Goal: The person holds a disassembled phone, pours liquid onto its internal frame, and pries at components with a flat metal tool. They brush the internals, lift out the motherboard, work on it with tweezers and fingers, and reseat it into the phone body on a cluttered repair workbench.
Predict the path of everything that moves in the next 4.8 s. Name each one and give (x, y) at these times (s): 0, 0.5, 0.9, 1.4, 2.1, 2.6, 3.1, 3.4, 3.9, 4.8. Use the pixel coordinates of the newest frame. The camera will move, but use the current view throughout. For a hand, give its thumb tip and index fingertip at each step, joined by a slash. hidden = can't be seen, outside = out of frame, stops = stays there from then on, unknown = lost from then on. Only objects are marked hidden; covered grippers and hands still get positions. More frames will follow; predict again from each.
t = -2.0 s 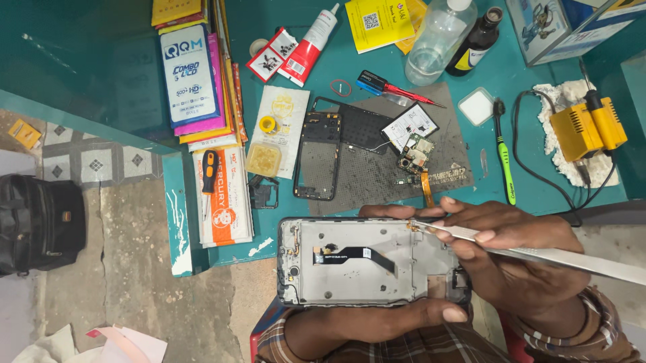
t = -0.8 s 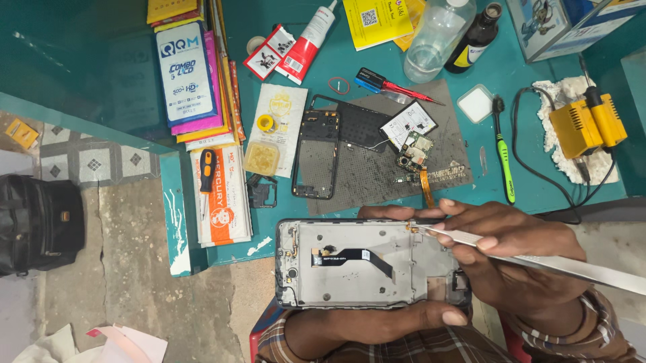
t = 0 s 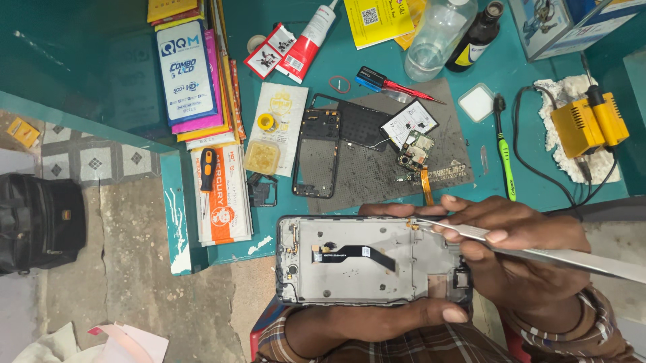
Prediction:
phone body with silver internal frame: (371, 260) (371, 259) (365, 235) (358, 208) (407, 261) (412, 264) (413, 266) (414, 268) (412, 266) (410, 263)
long metal tweezers: (527, 249) (527, 249) (560, 234) (521, 281) (525, 224) (529, 234) (527, 233) (529, 233) (529, 229) (524, 224)
left hand: (462, 322)/(446, 236) (458, 323)/(444, 233) (429, 321)/(392, 192) (381, 244)/(389, 156) (417, 256)/(433, 205) (425, 261)/(446, 239) (429, 262)/(449, 236) (428, 264)/(446, 230) (429, 265)/(445, 233) (424, 263)/(441, 224)
right hand: (467, 244)/(500, 229) (462, 238)/(495, 230) (538, 257)/(571, 227) (455, 270)/(487, 258) (460, 220)/(496, 200) (455, 231)/(496, 214) (458, 230)/(495, 210) (455, 230)/(494, 210) (453, 226)/(490, 208) (454, 214)/(489, 200)

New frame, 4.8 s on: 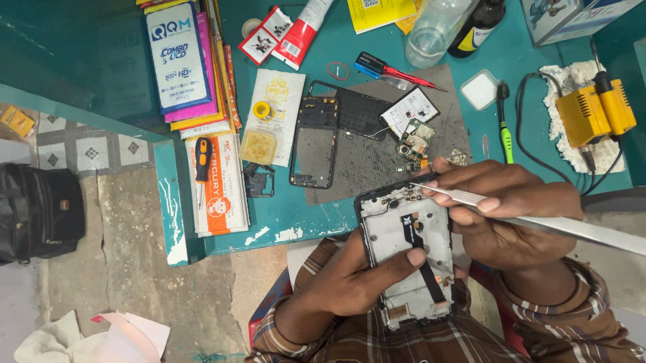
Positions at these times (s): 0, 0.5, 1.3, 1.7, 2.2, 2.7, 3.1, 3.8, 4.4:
phone body with silver internal frame: (408, 254) (406, 250) (417, 264) stops
long metal tweezers: (525, 216) (526, 211) (524, 220) (525, 213) (529, 204) (528, 205) (525, 208) (523, 199) (527, 196)
left hand: (422, 255)/(440, 215) (419, 251)/(442, 224) (428, 265)/(447, 238) (428, 263)/(448, 237) (425, 262)/(447, 239) (423, 265)/(448, 235) (422, 265)/(443, 230) (424, 266)/(445, 238) (425, 261)/(447, 234)
right hand: (453, 205)/(490, 191) (455, 209)/(482, 192) (451, 228)/(476, 208) (448, 221)/(470, 203) (440, 214)/(465, 193) (442, 211)/(471, 190) stops

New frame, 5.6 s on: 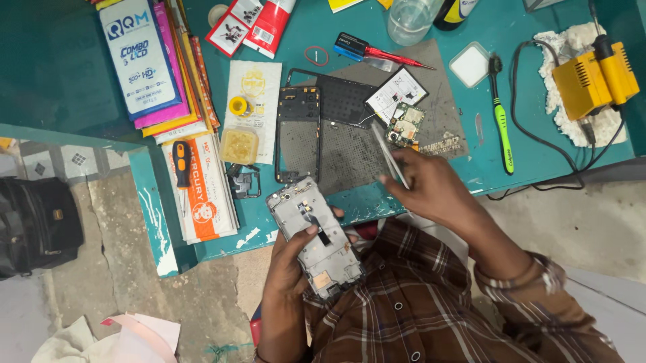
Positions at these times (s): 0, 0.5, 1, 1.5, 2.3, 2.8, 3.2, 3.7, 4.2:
phone body with silver internal frame: (315, 238) (321, 242) (368, 243) (377, 241) (377, 241) (388, 247) (386, 248) (377, 244) (370, 233)
long metal tweezers: (391, 158) (361, 146) stops
green and black toothbrush: (501, 115) (501, 112) (491, 179) (477, 207) (487, 203) (460, 202) (467, 197) (487, 188) (494, 178)
left hand: (314, 229)/(322, 203) (320, 233)/(334, 207) (379, 240)/(374, 165) (386, 239)/(381, 167) (388, 240)/(383, 166) (399, 246)/(401, 173) (394, 253)/(407, 181) (389, 244)/(394, 170) (378, 231)/(382, 156)
right hand: (387, 181)/(392, 158) (479, 119)/(495, 100) (480, 172)/(471, 163) (448, 206)/(445, 191) (470, 208)/(461, 188) (445, 211)/(442, 192) (452, 209)/(453, 194) (471, 200)/(468, 186) (472, 189)/(465, 179)

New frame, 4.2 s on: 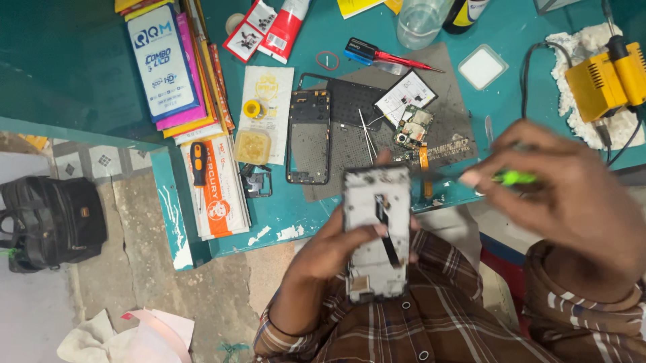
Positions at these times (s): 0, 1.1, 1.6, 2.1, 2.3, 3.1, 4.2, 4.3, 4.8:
phone body with silver internal frame: (378, 233) (335, 184) (308, 183) (307, 187) (313, 188) (336, 180) (418, 221) (406, 236) (360, 217)
green and black toothbrush: (500, 178) (441, 197) (515, 169) (502, 131) (493, 129) (476, 125) stops
orange flex ribbon cable: (426, 170) (426, 170) (426, 170) (426, 170) (426, 170) (426, 170) (426, 170) (426, 170) (429, 151)
left hand: (384, 231)/(390, 157) (340, 182)/(292, 132) (298, 182)/(288, 139) (293, 185)/(282, 141) (298, 187)/(287, 145) (322, 176)/(315, 136) (349, 216)/(397, 202) (378, 226)/(401, 209) (330, 222)/(353, 204)
right hand: (481, 191)/(474, 181) (432, 198)/(445, 195) (498, 163)/(507, 162) (502, 144)/(506, 121) (496, 143)/(500, 123) (416, 211)/(411, 204) (459, 178)/(450, 162) (441, 189)/(430, 174) (450, 143)/(452, 135)

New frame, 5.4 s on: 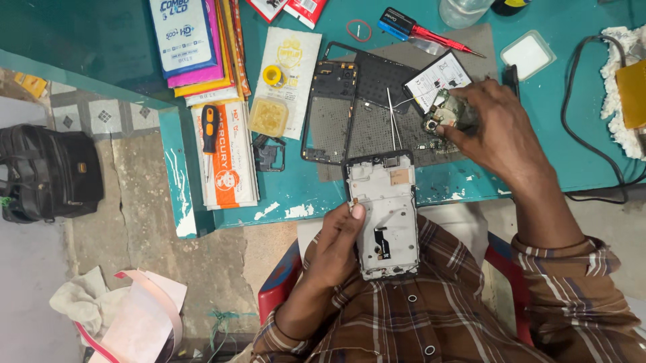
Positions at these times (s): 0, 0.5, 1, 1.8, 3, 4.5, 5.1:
phone body with silver internal frame: (383, 216) (384, 221) (379, 226) (370, 216) (383, 213) (412, 218) (414, 219)
green motherboard with copper foil: (449, 112) (469, 112) (493, 91) (479, 101) (479, 114) (419, 177) (416, 182)
left hand: (358, 209)/(384, 206) (370, 198)/(389, 204) (391, 204)/(391, 192) (393, 214)/(385, 193) (405, 199)/(403, 187) (432, 211)/(428, 180) (432, 211)/(430, 187)
right hand: (442, 133)/(455, 90) (480, 108)/(490, 98) (512, 98)/(515, 83) (486, 122)/(496, 134) (493, 115)/(494, 108) (452, 183)/(453, 159) (449, 193)/(447, 164)

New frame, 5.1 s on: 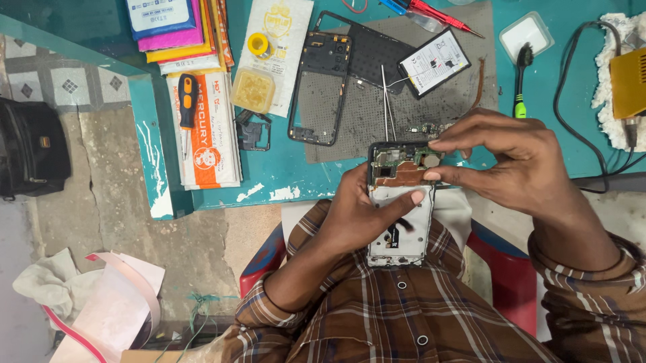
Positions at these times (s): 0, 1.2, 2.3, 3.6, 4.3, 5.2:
phone body with silver internal frame: (401, 205) (414, 222) (414, 223) (405, 221) (409, 225) (387, 223)
green motherboard with copper foil: (406, 166) (407, 185) (409, 186) (508, 98) (515, 102) (509, 106)
left hand: (420, 197)/(418, 173) (408, 229)/(413, 181) (406, 230)/(410, 176) (396, 228)/(402, 183) (399, 235)/(406, 188) (389, 208)/(391, 184)
right hand: (438, 178)/(438, 149) (418, 221)/(410, 169) (421, 218)/(416, 172) (565, 95)/(496, 82) (573, 101)/(507, 87) (564, 102)/(497, 91)

